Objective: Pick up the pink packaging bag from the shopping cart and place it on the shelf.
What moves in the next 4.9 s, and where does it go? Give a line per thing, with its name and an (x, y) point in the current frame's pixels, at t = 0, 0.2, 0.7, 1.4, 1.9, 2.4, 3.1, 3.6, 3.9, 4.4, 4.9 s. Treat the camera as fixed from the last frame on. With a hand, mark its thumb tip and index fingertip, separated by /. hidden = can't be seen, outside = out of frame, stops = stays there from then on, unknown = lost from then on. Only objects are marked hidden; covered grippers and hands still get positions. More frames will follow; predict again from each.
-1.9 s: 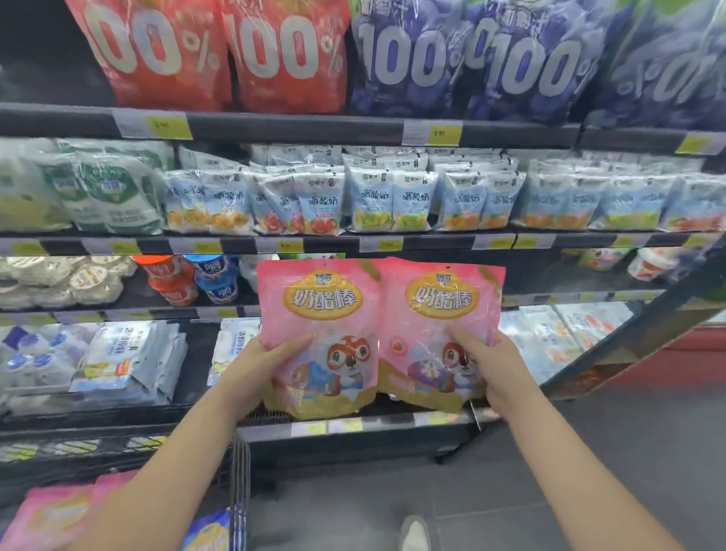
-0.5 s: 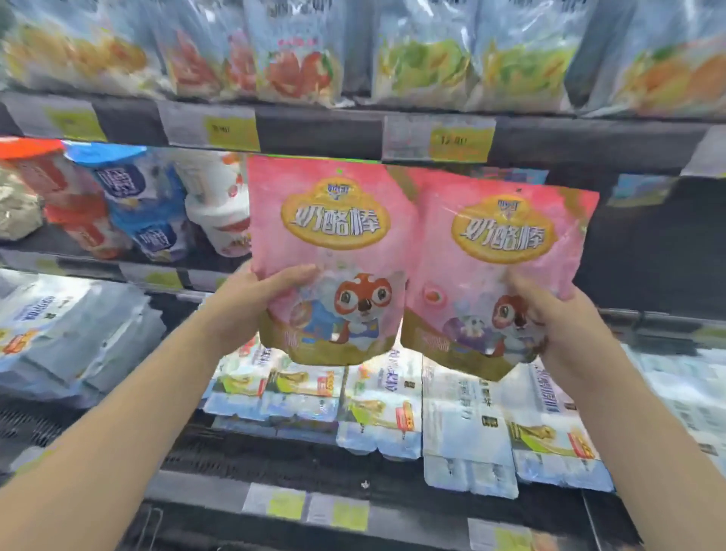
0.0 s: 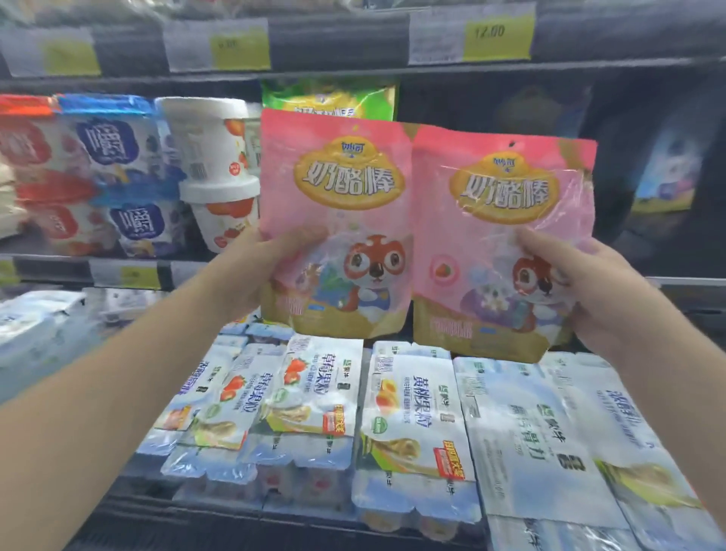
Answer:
pink cheese stick bag: (500, 243) (496, 245) (508, 183) (525, 170) (469, 154) (452, 152) (444, 148) hidden hidden hidden hidden
pink cheese stick bag: (337, 225) (332, 220) (340, 172) (331, 170) (332, 169) (340, 167) (348, 166) (439, 169) (511, 162) (493, 156) (469, 151)
left hand: (325, 234)/(331, 223) (322, 230)/(327, 219) (331, 169)/(331, 170) (330, 226)/(334, 202) (332, 224)/(331, 210) (332, 224)/(338, 216) (336, 234)/(339, 215) (421, 226)/(415, 219) (469, 229)/(428, 181) (455, 226)/(421, 140) (447, 203)/(408, 154)
right hand: (523, 234)/(510, 233) (517, 229)/(509, 226) (526, 163)/(513, 170) (510, 200)/(524, 193) (442, 180)/(464, 178) (423, 169)/(445, 171) (428, 191)/(448, 193) (515, 147)/(466, 183) (496, 213)/(529, 185) (488, 218)/(550, 127) (463, 200)/(511, 136)

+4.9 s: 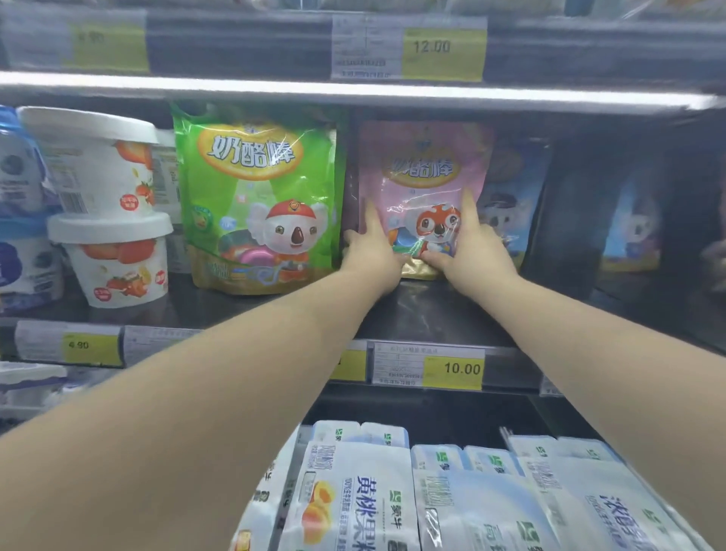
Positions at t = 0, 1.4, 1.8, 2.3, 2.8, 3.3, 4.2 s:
pink cheese stick bag: (424, 198) (396, 190) (396, 192) (389, 181) (389, 181) hidden hidden
left hand: (405, 254)/(362, 199) (388, 267)/(349, 207) (384, 268)/(351, 208) (406, 283)/(385, 219) (261, 215)/(277, 171) unknown
right hand: (422, 251)/(472, 186) (402, 261)/(441, 191) (406, 263)/(439, 196) (413, 274)/(425, 224) (410, 288)/(400, 215) unknown

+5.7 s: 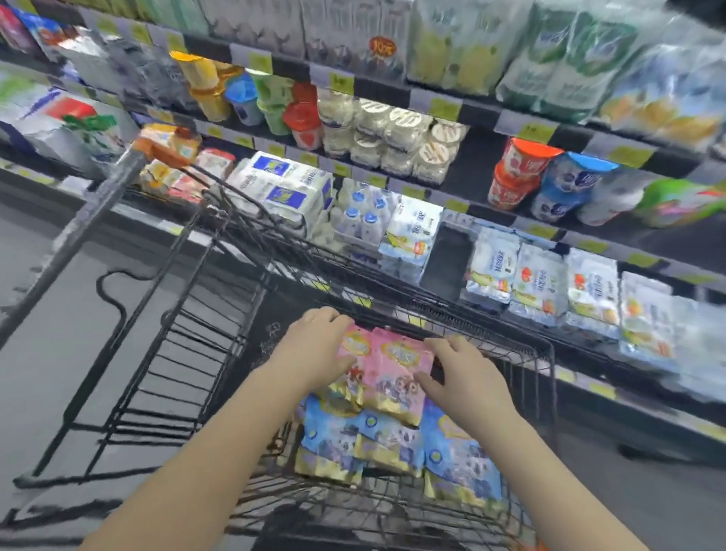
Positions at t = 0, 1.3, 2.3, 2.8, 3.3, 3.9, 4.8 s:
pink cheese stick bag: (397, 375) (398, 372) (402, 381) (404, 386) (415, 380) (451, 352) outside
pink cheese stick bag: (351, 364) (346, 355) (347, 359) (344, 366) (342, 346) (353, 291) (654, 393)
left hand: (357, 354)/(348, 318) (344, 365)/(336, 351) (341, 367)/(322, 356) (339, 377)/(339, 366) (337, 357)/(337, 351) (342, 296)/(347, 290) (691, 441)/(667, 407)
right hand: (414, 369)/(424, 336) (396, 378)/(426, 390) (406, 391)/(412, 393) (407, 390)/(411, 389) (422, 396)/(416, 389) (458, 358)/(454, 358) outside

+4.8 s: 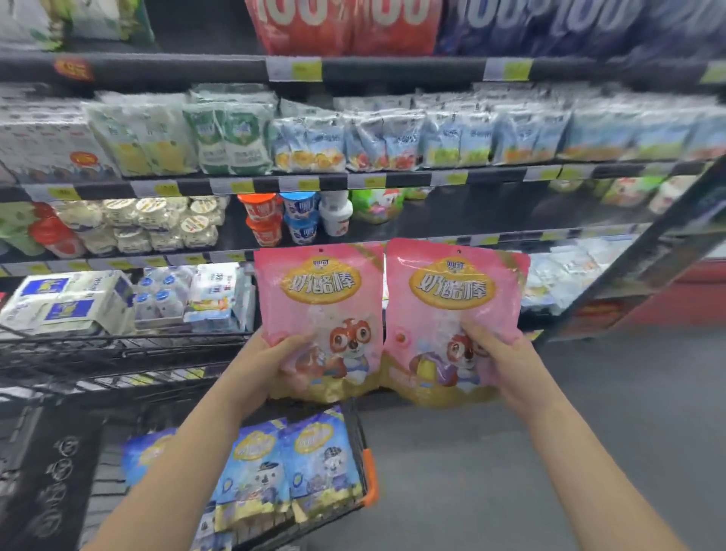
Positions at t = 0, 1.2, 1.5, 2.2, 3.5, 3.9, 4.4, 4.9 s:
pink cheese stick bag: (451, 322) (500, 209) (490, 195) (474, 213) (452, 207) (453, 200) (442, 188) (435, 177)
pink cheese stick bag: (321, 322) (406, 216) (407, 208) (405, 220) (391, 212) (391, 209) (398, 214) (399, 216)
left hand: (317, 337)/(317, 326) (403, 224)/(401, 215) (409, 215)/(403, 210) (408, 226)/(398, 225) (389, 220)/(383, 211) (389, 220)/(388, 212) (394, 228)/(397, 218) (402, 233)/(396, 215)
right hand: (464, 325)/(456, 309) (508, 211)/(499, 209) (498, 195)/(485, 199) (481, 215)/(473, 215) (458, 207)/(451, 201) (455, 205)/(455, 198) (437, 197)/(440, 191) (429, 201)/(430, 191)

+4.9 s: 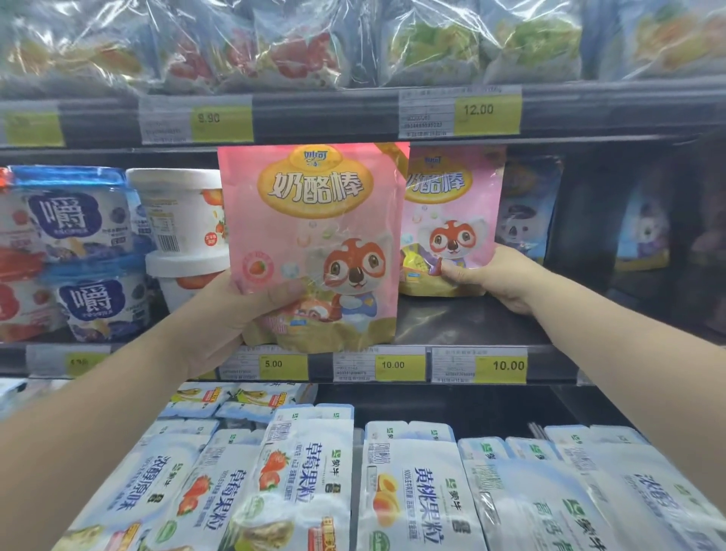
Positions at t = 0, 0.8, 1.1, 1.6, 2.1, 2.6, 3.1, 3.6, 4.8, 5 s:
pink cheese stick bag: (449, 220) (439, 220) (475, 214) hidden hidden hidden hidden hidden hidden hidden
pink cheese stick bag: (314, 247) (319, 249) (378, 249) (475, 239) (466, 225) (438, 224) (436, 222) (435, 223) hidden hidden
left hand: (310, 293)/(321, 261) (314, 292)/(316, 263) (369, 290)/(372, 271) (442, 304)/(392, 198) (443, 284)/(423, 217) (418, 283)/(396, 217) (422, 278)/(415, 229) (423, 280)/(420, 226) outside unknown
right hand: (440, 273)/(443, 259) (435, 273)/(456, 259) (458, 244)/(480, 249) (475, 319)/(568, 195) (464, 294)/(514, 203) (440, 291)/(485, 201) (442, 289)/(482, 201) (440, 290)/(483, 203) outside unknown

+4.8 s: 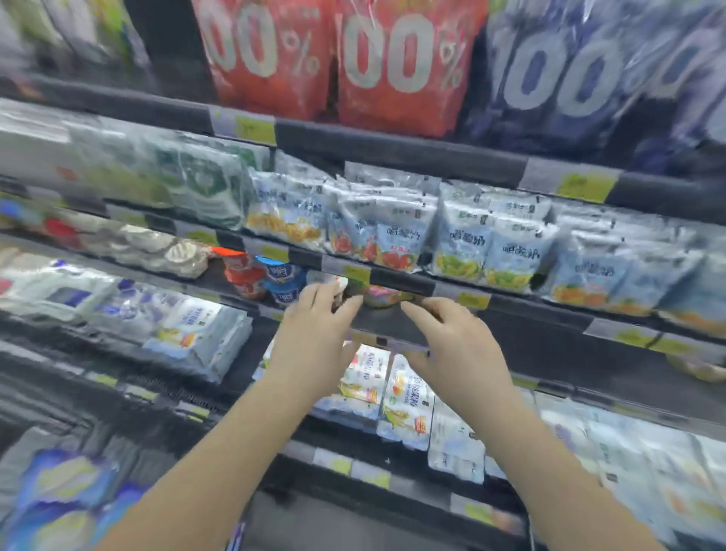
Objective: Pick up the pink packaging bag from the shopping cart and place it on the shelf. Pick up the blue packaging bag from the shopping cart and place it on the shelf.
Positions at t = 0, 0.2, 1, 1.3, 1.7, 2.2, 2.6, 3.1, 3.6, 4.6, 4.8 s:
blue cheese stick bag: (52, 529) (52, 529) (52, 529) (52, 529) (52, 529) (52, 529) (52, 529) (52, 529) outside outside (15, 535)
left hand: (355, 348)/(353, 300) (316, 361)/(308, 305) outside outside outside outside outside outside outside outside outside
right hand: (412, 358)/(411, 311) (356, 358)/(356, 306) outside outside outside outside outside outside/(23, 536) outside outside outside

